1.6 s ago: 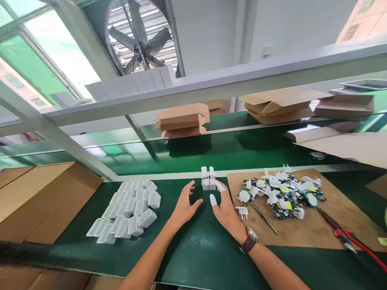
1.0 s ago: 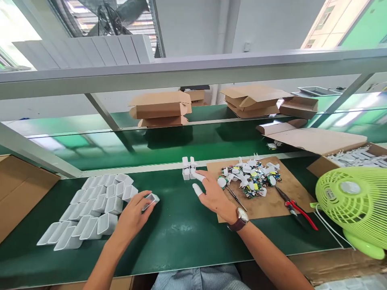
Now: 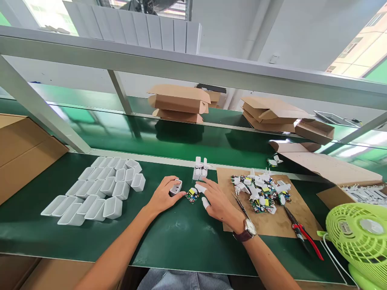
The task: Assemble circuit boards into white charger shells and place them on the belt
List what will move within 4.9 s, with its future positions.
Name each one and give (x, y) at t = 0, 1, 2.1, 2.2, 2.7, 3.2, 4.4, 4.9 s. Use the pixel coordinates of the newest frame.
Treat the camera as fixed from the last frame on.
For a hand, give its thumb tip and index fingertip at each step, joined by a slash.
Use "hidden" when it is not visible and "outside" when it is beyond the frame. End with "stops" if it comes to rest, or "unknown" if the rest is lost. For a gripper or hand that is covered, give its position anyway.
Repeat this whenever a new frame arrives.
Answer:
white charger shell: (175, 188) (173, 182) (181, 188) (181, 188) (182, 188) (184, 191) (188, 193) (186, 194)
circuit board with white plug cap: (193, 194) (194, 187) (190, 188) (190, 188) (190, 188) (191, 190) (187, 189) (185, 192)
left hand: (182, 191)/(180, 183) (169, 183)/(173, 175) (181, 193)/(184, 178) (181, 193)/(185, 178) (182, 193)/(185, 177) (185, 198)/(187, 180) (183, 194)/(182, 178) (180, 194)/(179, 193)
right hand: (208, 198)/(194, 187) (203, 194)/(196, 180) (200, 200)/(191, 185) (200, 200)/(191, 185) (199, 200)/(191, 186) (193, 201)/(190, 186) (192, 199)/(185, 193) (201, 185)/(197, 175)

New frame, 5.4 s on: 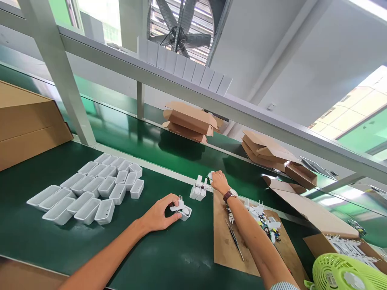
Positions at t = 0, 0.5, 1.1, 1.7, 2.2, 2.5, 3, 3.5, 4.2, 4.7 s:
white charger shell: (184, 213) (185, 211) (187, 211) (190, 210) (191, 213) (190, 209) (190, 187) (196, 189) (192, 188) (189, 190)
white charger shell: (137, 188) (137, 188) (137, 188) (137, 188) (137, 188) (137, 188) (137, 188) (139, 188) (181, 207) (181, 207)
circuit board with white plug cap: (212, 176) (216, 220) (216, 223) (216, 223) (216, 223) (216, 223) (216, 223) (216, 223) (216, 223) (208, 222)
left hand: (179, 213)/(176, 208) (180, 213)/(181, 204) (180, 212)/(175, 208) (183, 222)/(182, 198) (183, 219)/(188, 200) (182, 215)/(184, 195) (184, 191)/(182, 174) (149, 191)/(148, 185) (188, 195)/(185, 181) (183, 206)/(185, 185)
right hand: (216, 181)/(212, 178) (219, 221)/(213, 215) (186, 220)/(181, 210) (189, 212)/(185, 205) (190, 210)/(184, 207) (191, 211)/(187, 204) (203, 205)/(203, 193) (209, 205)/(208, 194) (202, 203)/(204, 192) unknown

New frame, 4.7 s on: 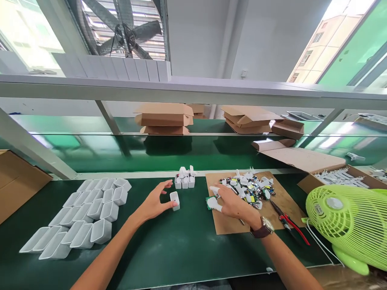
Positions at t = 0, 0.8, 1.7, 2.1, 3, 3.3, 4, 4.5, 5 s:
circuit board with white plug cap: (206, 204) (196, 207) (188, 205) (180, 198) (179, 200) (179, 200) (179, 201) (180, 204) (177, 205)
left hand: (175, 199)/(172, 181) (174, 211)/(173, 192) (178, 212)/(172, 190) (173, 206)/(169, 189) (171, 206)/(171, 189) (172, 206)/(171, 190) (174, 206)/(173, 190) stops

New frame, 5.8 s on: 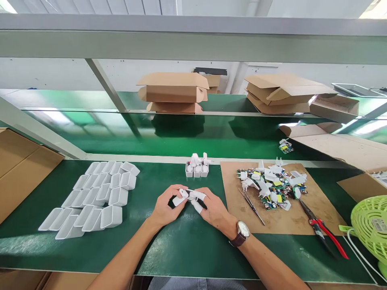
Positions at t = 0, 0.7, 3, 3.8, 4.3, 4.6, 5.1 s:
white charger shell: (188, 197) (189, 196) (183, 170) stops
white charger shell: (111, 217) (111, 217) (111, 217) (177, 192) (184, 191) stops
circuit board with white plug cap: (285, 146) (285, 146) (285, 146) (285, 146) (227, 146) (225, 150) (208, 204)
left hand: (183, 198)/(180, 198) (188, 201)/(182, 189) (147, 266)/(160, 250) (177, 199)/(180, 196) (186, 203)/(185, 176) (186, 205)/(185, 178) (185, 204)/(185, 180)
right hand: (196, 201)/(190, 196) (196, 198)/(191, 192) (199, 202)/(192, 196) (218, 186)/(211, 178) (224, 148)/(227, 143) (234, 156)/(231, 153) (216, 195)/(212, 184)

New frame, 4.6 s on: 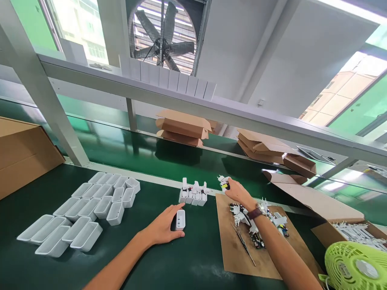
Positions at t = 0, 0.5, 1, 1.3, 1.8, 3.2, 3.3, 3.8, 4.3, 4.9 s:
circuit board with white plug cap: (224, 183) (214, 226) (206, 223) (200, 218) (216, 212) (217, 210) (218, 210) (218, 212) (215, 216) (198, 218)
left hand: (181, 234)/(184, 205) (181, 233)/(184, 207) (181, 234)/(183, 206) (182, 237)/(183, 205) (181, 226)/(185, 205) (184, 227)/(190, 208) (184, 227)/(190, 207) (184, 227)/(189, 208) (185, 230)/(191, 209) (185, 224)/(188, 210)
right hand: (229, 190)/(226, 187) (213, 226)/(210, 213) (211, 233)/(204, 219) (203, 226)/(198, 210) (204, 229)/(206, 213) (201, 230)/(198, 213) (201, 230)/(198, 213) (201, 231)/(197, 214) (198, 232)/(194, 216) (196, 229)/(189, 217)

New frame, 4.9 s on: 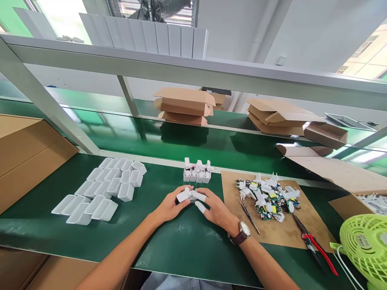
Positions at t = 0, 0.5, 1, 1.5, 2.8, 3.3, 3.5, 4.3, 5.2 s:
white charger shell: (193, 176) (193, 176) (193, 176) (193, 176) (193, 176) (193, 176) (193, 176) (197, 154) (189, 154)
white charger shell: (187, 176) (187, 176) (187, 176) (187, 176) (187, 176) (187, 176) (187, 176) (191, 154) (183, 153)
white charger shell: (186, 197) (187, 197) (191, 197) (188, 199) (194, 200) (191, 199) (184, 193) (186, 152) (178, 152)
white charger shell: (126, 192) (126, 192) (126, 192) (126, 192) (126, 192) (126, 192) (126, 192) (126, 192) (151, 188)
circuit board with white plug cap: hidden hidden hidden (269, 162) (269, 162) (269, 162) (269, 162) (269, 162) (280, 166)
assembled white charger: (200, 176) (200, 176) (200, 176) (200, 176) (200, 176) (200, 176) (200, 176) (202, 155) (195, 154)
assembled white charger: (207, 177) (207, 177) (207, 177) (207, 177) (207, 177) (207, 177) (207, 177) (208, 156) (201, 155)
left hand: (188, 200)/(191, 187) (188, 200)/(186, 179) (190, 206)/(182, 177) (185, 198)/(184, 190) (191, 205)/(190, 188) (190, 204)/(189, 187) (184, 197)/(181, 181) (190, 154)/(184, 143) (149, 196)/(149, 195)
right hand: (199, 203)/(191, 194) (195, 202)/(188, 195) (199, 204)/(191, 199) (195, 205)/(189, 198) (196, 197)/(191, 197) (196, 198)/(192, 195) (203, 195)/(198, 190) unknown

